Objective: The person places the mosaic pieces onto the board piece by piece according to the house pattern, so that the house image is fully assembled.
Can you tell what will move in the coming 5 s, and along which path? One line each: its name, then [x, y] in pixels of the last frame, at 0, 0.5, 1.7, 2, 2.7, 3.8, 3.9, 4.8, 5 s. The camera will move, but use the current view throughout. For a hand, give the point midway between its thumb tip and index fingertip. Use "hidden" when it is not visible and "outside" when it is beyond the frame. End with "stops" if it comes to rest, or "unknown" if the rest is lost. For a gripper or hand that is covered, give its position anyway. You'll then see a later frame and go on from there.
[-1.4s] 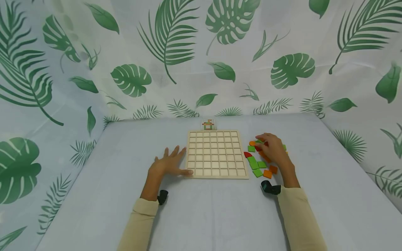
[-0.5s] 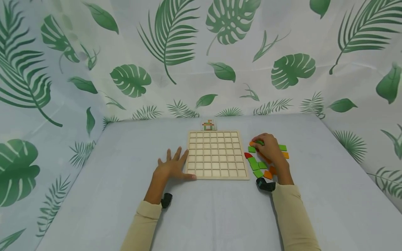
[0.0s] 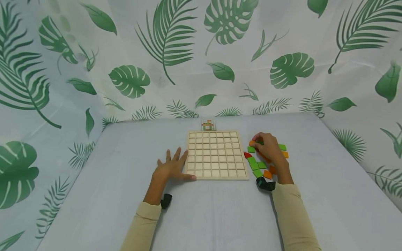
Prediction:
rounded orange mosaic tile: [252, 144] [252, 142] [229, 136] [226, 135] [221, 135] stops
right hand: [258, 142] [258, 141] [234, 135] [231, 135] [226, 133] [226, 133] [226, 133] [229, 132] [232, 131]

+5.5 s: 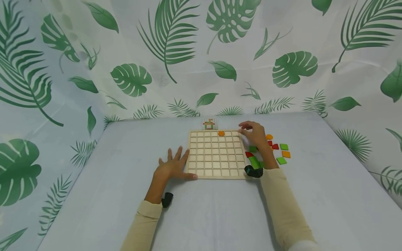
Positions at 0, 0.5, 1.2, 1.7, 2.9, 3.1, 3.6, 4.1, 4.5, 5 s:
rounded orange mosaic tile: [269, 137] [269, 137] [269, 137] [270, 137] [267, 131] [263, 131] [246, 131] [234, 132] [228, 133] [221, 132]
right hand: [246, 128] [268, 128] [275, 136] [276, 136] [272, 130] [269, 131] [253, 130] [240, 132] [234, 132] [227, 131]

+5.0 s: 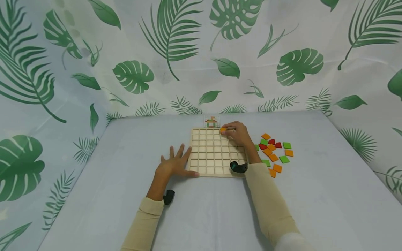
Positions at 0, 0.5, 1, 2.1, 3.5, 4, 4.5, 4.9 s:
right hand: [229, 130] [225, 129] [223, 129] [224, 129] [267, 126] [279, 135] [278, 139] [275, 137]

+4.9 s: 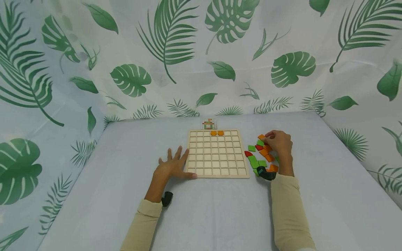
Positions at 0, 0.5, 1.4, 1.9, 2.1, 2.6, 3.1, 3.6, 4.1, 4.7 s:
square orange mosaic tile: [262, 137] [260, 136] [253, 131] [246, 133] [241, 133] [233, 135] [225, 135] [217, 137] [215, 138] [214, 139]
right hand: [271, 138] [269, 136] [259, 129] [253, 132] [248, 132] [240, 134] [233, 135] [225, 136] stops

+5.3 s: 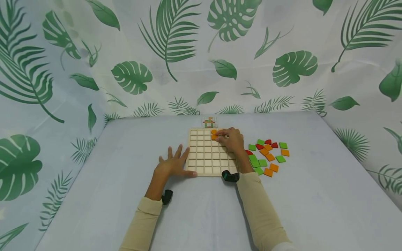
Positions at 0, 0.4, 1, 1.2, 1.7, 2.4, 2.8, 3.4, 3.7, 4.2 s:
right hand: [222, 135] [222, 135] [224, 135] [226, 134] [238, 130] [254, 139] [264, 144] [265, 147] [266, 146] [265, 141]

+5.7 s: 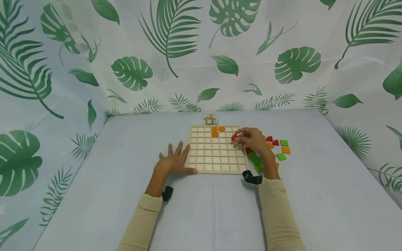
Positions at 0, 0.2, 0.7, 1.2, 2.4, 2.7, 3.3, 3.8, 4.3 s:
red quarter-circle mosaic tile: [234, 137] [229, 137] [218, 137] [206, 138] [201, 140] stops
right hand: [242, 136] [237, 136] [225, 136] [214, 137] [208, 139] [208, 138] [210, 138] [216, 136] [231, 133]

